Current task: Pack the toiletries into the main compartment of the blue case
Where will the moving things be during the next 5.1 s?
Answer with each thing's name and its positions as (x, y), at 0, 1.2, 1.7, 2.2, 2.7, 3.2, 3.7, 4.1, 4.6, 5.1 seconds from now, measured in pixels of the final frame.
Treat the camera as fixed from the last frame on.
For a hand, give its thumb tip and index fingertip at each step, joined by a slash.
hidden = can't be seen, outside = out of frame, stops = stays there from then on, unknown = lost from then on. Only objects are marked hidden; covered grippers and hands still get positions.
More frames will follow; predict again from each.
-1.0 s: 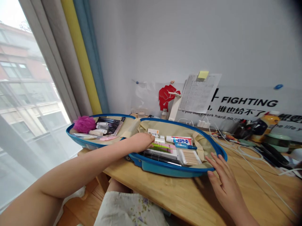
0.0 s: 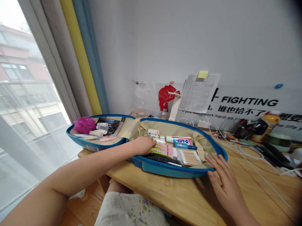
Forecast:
round pink sponge in clear wrapper: (107, 138) (109, 138) (150, 131) (157, 151) (157, 152) (156, 152) stops
left hand: (152, 152)/(153, 147) (109, 140)/(111, 138) (140, 137)/(146, 126) (157, 155)/(159, 144) (158, 156)/(159, 139) (158, 156)/(159, 144) (157, 156)/(159, 145) (146, 130)/(148, 124) (99, 128)/(102, 126) (96, 136)/(98, 133)

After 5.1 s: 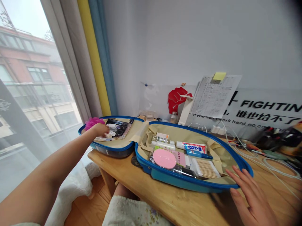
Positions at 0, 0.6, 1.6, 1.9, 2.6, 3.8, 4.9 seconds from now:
slim cream tube: hidden hidden (112, 116) (155, 131) (165, 145) stops
small white bottle: (112, 134) (112, 134) (112, 134) (112, 134) (112, 134) (111, 135) (137, 117)

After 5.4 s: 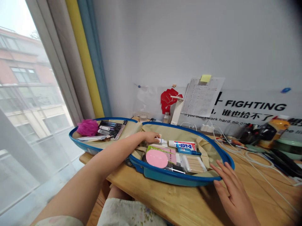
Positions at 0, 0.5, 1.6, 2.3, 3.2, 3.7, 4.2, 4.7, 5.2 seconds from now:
small white tube: (103, 132) (103, 132) (104, 132) (124, 118) (153, 140) stops
white cylindrical bottle: (105, 128) (105, 128) (105, 128) (105, 128) (105, 128) (105, 128) (107, 126) (127, 114) (154, 134)
left hand: (159, 142)/(159, 139) (158, 143)/(158, 143) (104, 134)/(108, 132) (125, 121)/(127, 117) (151, 139)/(156, 138) (134, 118)/(138, 118) (106, 128)/(109, 128) (126, 116)/(128, 113) (154, 135)/(156, 132)

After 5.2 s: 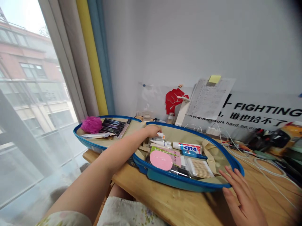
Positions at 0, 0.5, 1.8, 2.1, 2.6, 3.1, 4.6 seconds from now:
tiny hair clip: hidden hidden hidden hidden hidden (111, 134) (182, 146)
left hand: (158, 136)/(160, 133) (157, 136)/(160, 135) (112, 140)/(112, 138) (114, 139)/(115, 138) (112, 124)/(113, 125) (109, 138)/(110, 138) (182, 154)/(182, 152)

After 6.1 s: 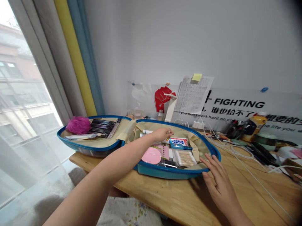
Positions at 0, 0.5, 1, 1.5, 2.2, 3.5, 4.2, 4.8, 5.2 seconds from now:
tiny hair clip: (170, 134) (171, 140) (170, 143) (168, 131) (167, 134) hidden hidden hidden hidden
magenta bath pouf: (78, 126) (78, 126) (78, 126) (78, 126) (78, 126) (78, 126) (81, 125) (126, 103) (189, 136)
left hand: (171, 134)/(172, 135) (171, 144)/(172, 143) (168, 146)/(170, 147) (168, 130)/(169, 134) (167, 136)/(169, 136) (166, 136)/(168, 134) (83, 124)/(81, 118) (121, 105)/(118, 102) (182, 133)/(179, 130)

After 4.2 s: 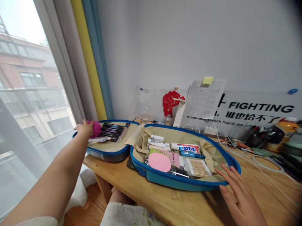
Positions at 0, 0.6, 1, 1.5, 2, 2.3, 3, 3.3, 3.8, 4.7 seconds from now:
magenta bath pouf: (93, 129) (135, 109) (201, 143) (203, 149) (200, 149) stops
flat white packet: (97, 139) (97, 139) (97, 139) (97, 139) (97, 139) (97, 139) (97, 135) (128, 124) (181, 147) (177, 147)
left hand: (95, 128)/(94, 122) (130, 110)/(127, 107) (193, 140)/(190, 136) (198, 149)/(195, 137) (164, 132)/(166, 128) (115, 128)/(115, 127) (103, 134)/(101, 133) (123, 126)/(130, 120) (171, 141)/(181, 141) (162, 133)/(168, 129)

